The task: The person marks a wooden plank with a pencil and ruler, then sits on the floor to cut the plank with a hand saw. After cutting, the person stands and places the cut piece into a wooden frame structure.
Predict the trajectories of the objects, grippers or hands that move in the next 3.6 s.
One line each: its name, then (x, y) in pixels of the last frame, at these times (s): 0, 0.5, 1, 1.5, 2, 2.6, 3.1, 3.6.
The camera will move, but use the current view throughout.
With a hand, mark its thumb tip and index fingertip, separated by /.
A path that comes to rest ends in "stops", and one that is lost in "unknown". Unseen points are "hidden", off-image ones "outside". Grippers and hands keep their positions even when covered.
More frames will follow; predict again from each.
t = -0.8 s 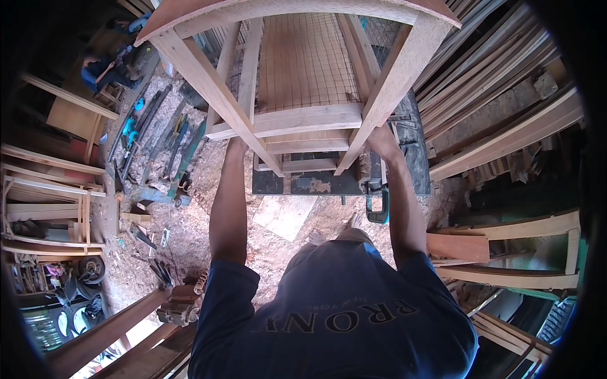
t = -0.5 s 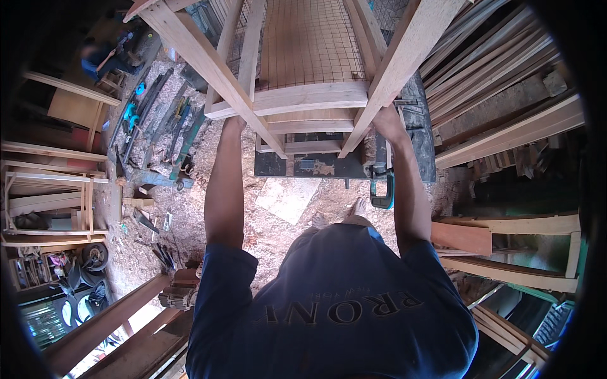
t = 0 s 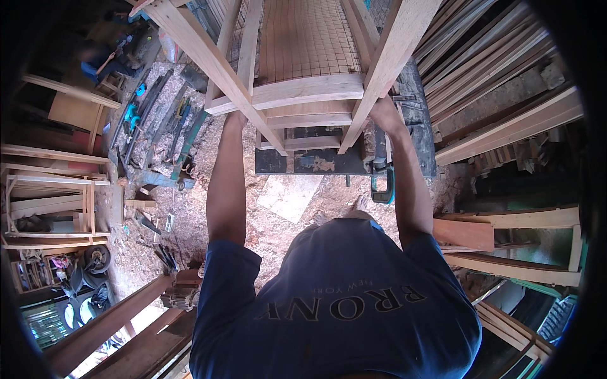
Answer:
wooden cage frame with wire mesh: (303, 59) (303, 56) (293, 50) (319, 14) (318, 18) (289, 37) (299, 56) (305, 58)
right hand: (358, 100)/(357, 92) (360, 101)/(357, 93) (359, 103)/(353, 83) (346, 98)/(345, 76) (350, 101)/(343, 78) (353, 91)/(352, 69) (361, 98)/(358, 86) (400, 135)/(399, 123)

